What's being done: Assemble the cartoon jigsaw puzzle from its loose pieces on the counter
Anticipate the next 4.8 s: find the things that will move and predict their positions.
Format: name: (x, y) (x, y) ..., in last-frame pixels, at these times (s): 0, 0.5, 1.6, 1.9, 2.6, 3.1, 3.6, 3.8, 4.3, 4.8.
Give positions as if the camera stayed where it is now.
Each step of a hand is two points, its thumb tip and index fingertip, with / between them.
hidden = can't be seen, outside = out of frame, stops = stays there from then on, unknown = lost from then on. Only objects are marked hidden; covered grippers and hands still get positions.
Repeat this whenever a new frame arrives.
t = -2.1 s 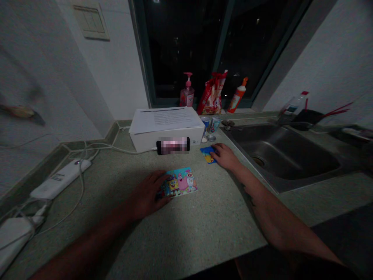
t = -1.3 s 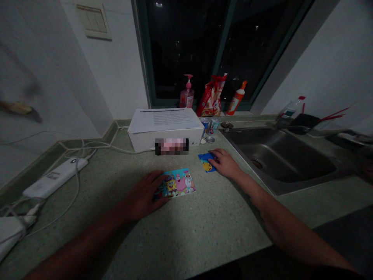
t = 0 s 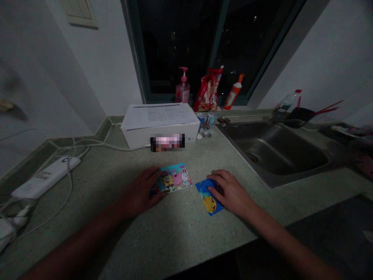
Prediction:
dark blue cartoon jigsaw puzzle: (212, 195) (216, 196) (216, 196) (216, 196) (216, 196) (216, 196) (216, 195) (213, 196) (193, 189) (179, 180)
turquoise cartoon jigsaw puzzle: (172, 179) (184, 172) (214, 148) (215, 146) stops
left hand: (163, 192)/(165, 173) (176, 185)/(178, 169) (212, 156)/(210, 146) (214, 154)/(211, 144) (215, 153)/(213, 144) (211, 151)/(211, 144) (211, 229)/(213, 194) (209, 224)/(212, 194) (179, 211)/(187, 187) (149, 180)/(151, 167)
right hand: (210, 187)/(206, 179) (229, 187)/(226, 180) (240, 190)/(236, 186) (239, 190)/(236, 186) (239, 189)/(236, 185) (240, 190)/(235, 188) (236, 194)/(230, 190) (235, 195)/(228, 191) (215, 194)/(208, 188) (191, 174)/(184, 169)

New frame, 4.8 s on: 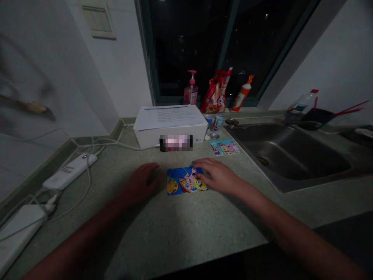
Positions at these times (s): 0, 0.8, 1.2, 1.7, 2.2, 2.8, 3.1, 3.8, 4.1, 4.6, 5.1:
left hand: (157, 178)/(160, 166) (158, 184)/(161, 178) (157, 184)/(161, 177) (155, 182)/(157, 179) (163, 197)/(165, 176) stops
right hand: (198, 174)/(191, 169) (204, 170)/(197, 162) (201, 170)/(195, 164) (200, 185)/(192, 166) (202, 192)/(191, 169) (200, 190)/(189, 170) (198, 190)/(189, 170) (196, 167)/(192, 160) (198, 165)/(193, 160) (201, 161)/(197, 158) (200, 161)/(197, 158)

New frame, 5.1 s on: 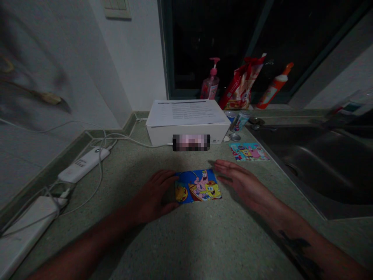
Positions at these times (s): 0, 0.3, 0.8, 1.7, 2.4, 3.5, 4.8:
left hand: (176, 204)/(180, 179) (176, 204)/(180, 179) (176, 204)/(180, 179) (177, 204)/(180, 179) (176, 204)/(180, 179) (193, 196)/(194, 175) (197, 201)/(197, 174)
right hand: (220, 168)/(215, 163) (220, 167)/(217, 162) (221, 168)/(216, 162) (217, 167)/(211, 163) (209, 174)/(208, 168) (198, 174)/(198, 169) (197, 174)/(194, 169)

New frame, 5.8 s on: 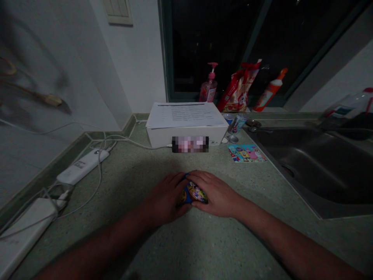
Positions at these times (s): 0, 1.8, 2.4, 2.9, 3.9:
left hand: (189, 207)/(193, 182) (184, 193)/(187, 188) (188, 201)/(190, 178) (187, 200)/(192, 179) (180, 184)/(185, 184)
right hand: (193, 204)/(184, 178) (194, 189)/(187, 182) (193, 190)/(188, 186) (196, 182)/(193, 183) (193, 188)/(188, 187)

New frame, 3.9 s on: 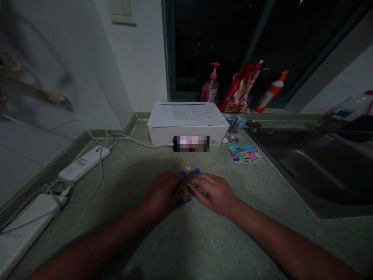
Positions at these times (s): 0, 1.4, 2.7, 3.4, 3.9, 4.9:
right hand: (193, 187)/(189, 185) (192, 185)/(188, 186) (193, 185)/(191, 186) (191, 185)/(190, 184) (193, 186)/(191, 187) (199, 176)/(197, 177)

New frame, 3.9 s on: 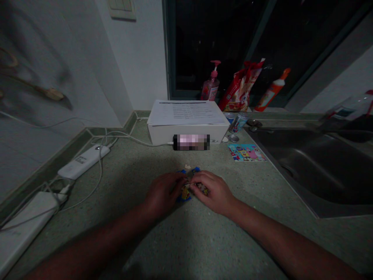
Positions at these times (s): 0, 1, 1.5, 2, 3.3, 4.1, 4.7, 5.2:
left hand: (182, 181)/(186, 179) (176, 176)/(179, 177) (168, 173)/(174, 174) (174, 176)/(176, 180) (181, 187)/(185, 178) (182, 186)/(186, 179) stops
right hand: (192, 184)/(191, 186) (198, 175)/(196, 175) (219, 171)/(209, 170) (189, 187)/(184, 186) (204, 178)/(195, 173) (214, 202)/(208, 188) (215, 196)/(203, 186) (216, 189)/(206, 177)

